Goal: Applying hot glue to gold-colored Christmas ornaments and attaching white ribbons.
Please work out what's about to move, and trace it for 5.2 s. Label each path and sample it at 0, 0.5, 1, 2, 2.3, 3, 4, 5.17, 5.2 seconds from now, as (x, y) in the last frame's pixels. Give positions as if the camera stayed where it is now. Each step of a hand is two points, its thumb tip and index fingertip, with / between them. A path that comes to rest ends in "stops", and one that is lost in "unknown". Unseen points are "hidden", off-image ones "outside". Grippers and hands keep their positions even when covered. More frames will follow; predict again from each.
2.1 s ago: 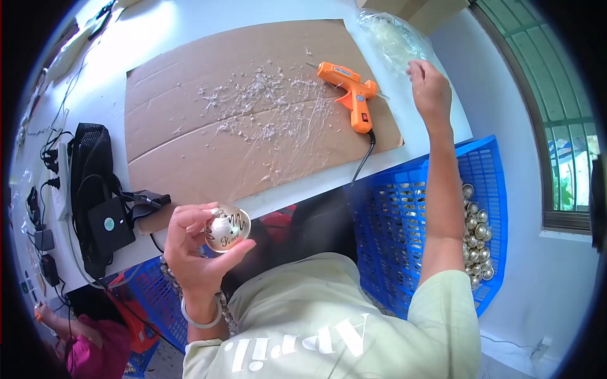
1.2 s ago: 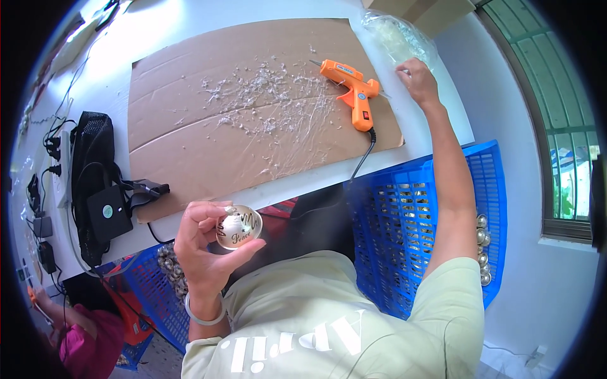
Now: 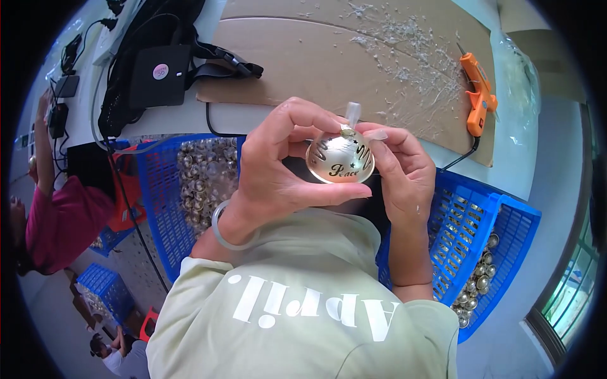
gold bell ornament: (340, 158) (340, 175) (340, 169) (331, 151) (331, 150) (329, 143) (333, 152) (332, 159) (332, 159)
sheer white ribbon bow: (376, 136) (373, 155) (379, 163) (352, 140) (353, 136) (345, 124) (351, 135) (350, 141) (350, 141)
left hand: (361, 189)/(339, 126) (350, 223)/(341, 140) (352, 211)/(339, 135) (363, 165)/(338, 121) (359, 164)/(335, 122) (357, 165)/(330, 119) (354, 169)/(336, 127) stops
right hand: (380, 143)/(375, 128) (376, 153)/(358, 131) (385, 161)/(377, 149) (358, 150)/(363, 134) (358, 143)/(364, 132) (376, 164)/(368, 150) (377, 158)/(361, 142) (374, 166)/(356, 147) (374, 166)/(356, 147)

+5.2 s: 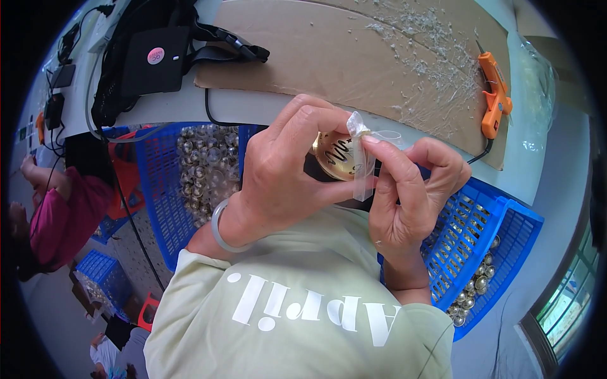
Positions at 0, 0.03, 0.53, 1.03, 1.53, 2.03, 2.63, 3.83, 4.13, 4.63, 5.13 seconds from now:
gold bell ornament: (341, 154) (341, 155) (305, 162) (179, 186) hidden hidden hidden hidden hidden hidden hidden
sheer white ribbon bow: (362, 135) (362, 136) (317, 136) (181, 180) hidden hidden hidden hidden hidden hidden hidden
gold bell ornament: hidden hidden hidden hidden hidden (526, 239) (352, 135) (338, 149) (344, 162) (348, 171) (356, 188)
left hand: (364, 167)/(350, 124) (364, 167)/(350, 125) (322, 190)/(301, 138) (184, 191)/(179, 176) (200, 182)/(200, 172) (325, 220)/(341, 198) (369, 163)/(358, 98) (348, 179)/(353, 108) (349, 191)/(368, 129) (354, 196)/(377, 151) (366, 217)/(371, 165)
right hand: (387, 165)/(369, 144) (386, 165)/(369, 144) (503, 196)/(525, 178) (499, 227)/(504, 225) (483, 198)/(499, 195) (522, 234)/(533, 243) (371, 161)/(404, 107) (409, 195)/(423, 180) (433, 202)/(440, 182) (429, 209)/(436, 192) (444, 136)/(433, 118)

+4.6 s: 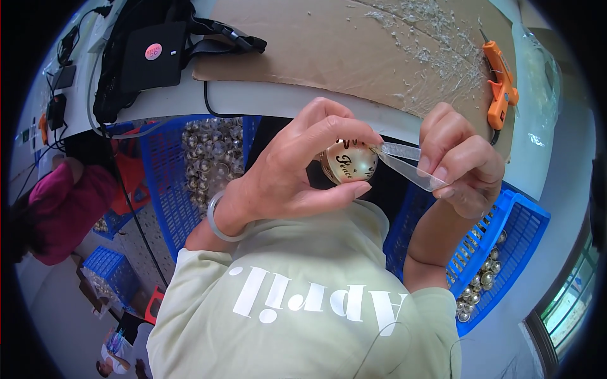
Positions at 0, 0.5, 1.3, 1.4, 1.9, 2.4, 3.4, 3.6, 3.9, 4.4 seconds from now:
orange hot glue gun: (503, 85) (503, 85) (503, 85) (503, 85) (503, 85) (503, 85) (530, 119) (497, 134) (447, 140) (439, 140)
gold bell ornament: (349, 160) (357, 178) (356, 193) (351, 192) (353, 195) (350, 175) (333, 141) (333, 136) stops
left hand: (357, 186)/(379, 139) (368, 208)/(373, 154) (358, 232)/(375, 169) (355, 233)/(376, 175) (358, 241)/(370, 171) (360, 238)/(361, 138) (366, 182)/(331, 112) (351, 176)/(325, 111) (361, 174)/(323, 106) (360, 176)/(323, 107)
right hand: (434, 200)/(440, 182) (448, 124)/(436, 105) (428, 102)/(418, 92) (428, 106)/(420, 95) (407, 112)/(405, 103) (427, 124)/(427, 115) (512, 140)/(514, 112) (486, 176)/(482, 130) (442, 185)/(451, 133) (430, 182)/(443, 132)

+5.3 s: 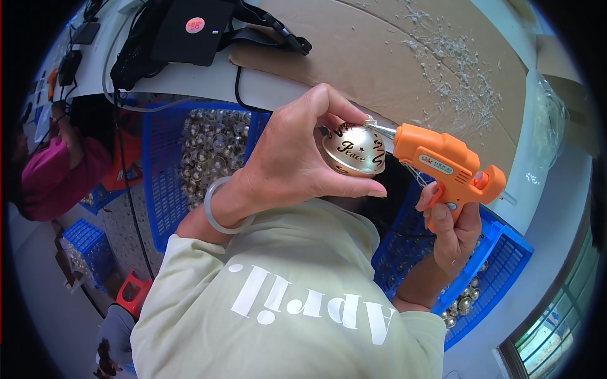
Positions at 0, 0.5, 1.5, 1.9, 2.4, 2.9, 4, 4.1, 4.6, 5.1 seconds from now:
orange hot glue gun: (450, 171) (483, 167) (503, 126) stops
gold bell ornament: (355, 150) (352, 148) (345, 152) (345, 152) (340, 151) (351, 151) (327, 128) (324, 126) (331, 131) (340, 148)
sheer white ribbon bow: hidden hidden hidden hidden hidden (560, 169) (426, 131) (427, 138) (416, 157) (369, 150)
left hand: (377, 192)/(353, 121) (362, 187)/(352, 120) (355, 187)/(345, 119) (358, 188)/(343, 120) (354, 187)/(338, 119) (361, 187)/(348, 119) (353, 167)/(318, 96) (353, 164)/(316, 94) (358, 159)/(327, 98) (370, 175)/(351, 120)
right hand: (435, 207)/(452, 169) (473, 201)/(476, 168) (534, 131)/(532, 129) (533, 140)/(533, 134) (532, 145)/(533, 144) (555, 169)/(551, 158) (429, 139)/(430, 123) (430, 140)/(429, 125) (417, 166)/(427, 150) (373, 161)/(384, 146)

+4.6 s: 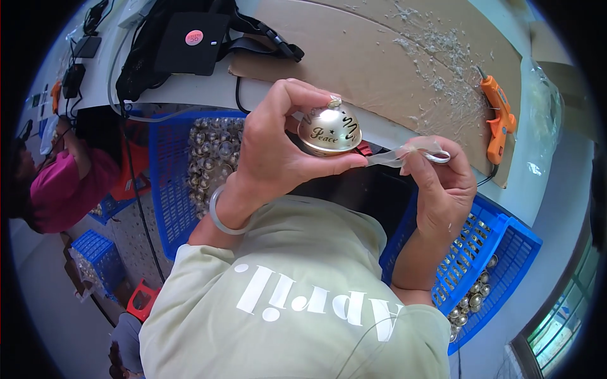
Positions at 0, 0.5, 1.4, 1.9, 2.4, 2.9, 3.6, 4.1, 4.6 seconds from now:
gold bell ornament: (329, 131) (339, 147) (343, 150) (345, 150) (345, 150) (346, 152) (318, 139) (196, 159) hidden
sheer white ribbon bow: (413, 151) (366, 147) (361, 127) (365, 129) (364, 130) (362, 133) (325, 115) (196, 149) hidden
left hand: (357, 157)/(323, 100) (371, 172)/(348, 120) (367, 175)/(345, 121) (369, 173)/(346, 122) (370, 172)/(346, 122) (365, 171)/(347, 123) (350, 173)/(312, 103) (211, 161)/(183, 141) (208, 162)/(199, 150)
right hand: (415, 159)/(424, 144) (371, 158)/(381, 143) (387, 143)/(404, 133) (378, 159)/(369, 141) unknown

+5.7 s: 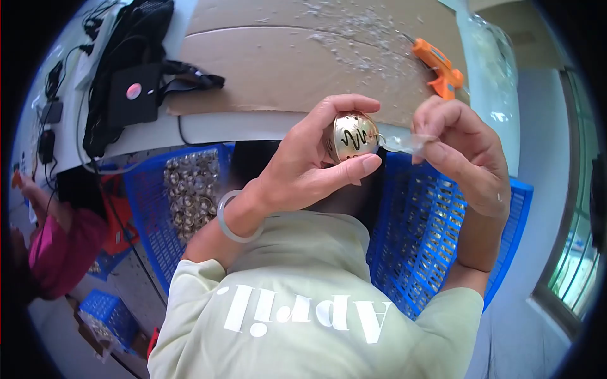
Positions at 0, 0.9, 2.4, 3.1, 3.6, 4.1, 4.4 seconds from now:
orange hot glue gun: (442, 70) (442, 70) (442, 70) (442, 70) (442, 70) (452, 72) (442, 108)
gold bell ornament: (353, 138) (296, 150) (305, 169) (307, 182) (298, 168) (290, 146) (284, 139)
left hand: (374, 172)/(372, 107) (312, 173)/(322, 115) (322, 204)/(311, 143) (319, 221)/(316, 156) (312, 209)/(298, 135) (308, 173)/(288, 117) (304, 168)/(281, 112)
right hand: (433, 139)/(430, 128) (328, 90)/(312, 84) (364, 86)/(360, 66) (322, 97)/(322, 87) (378, 92)/(388, 83) (450, 93)/(458, 96) (433, 150)/(429, 114)

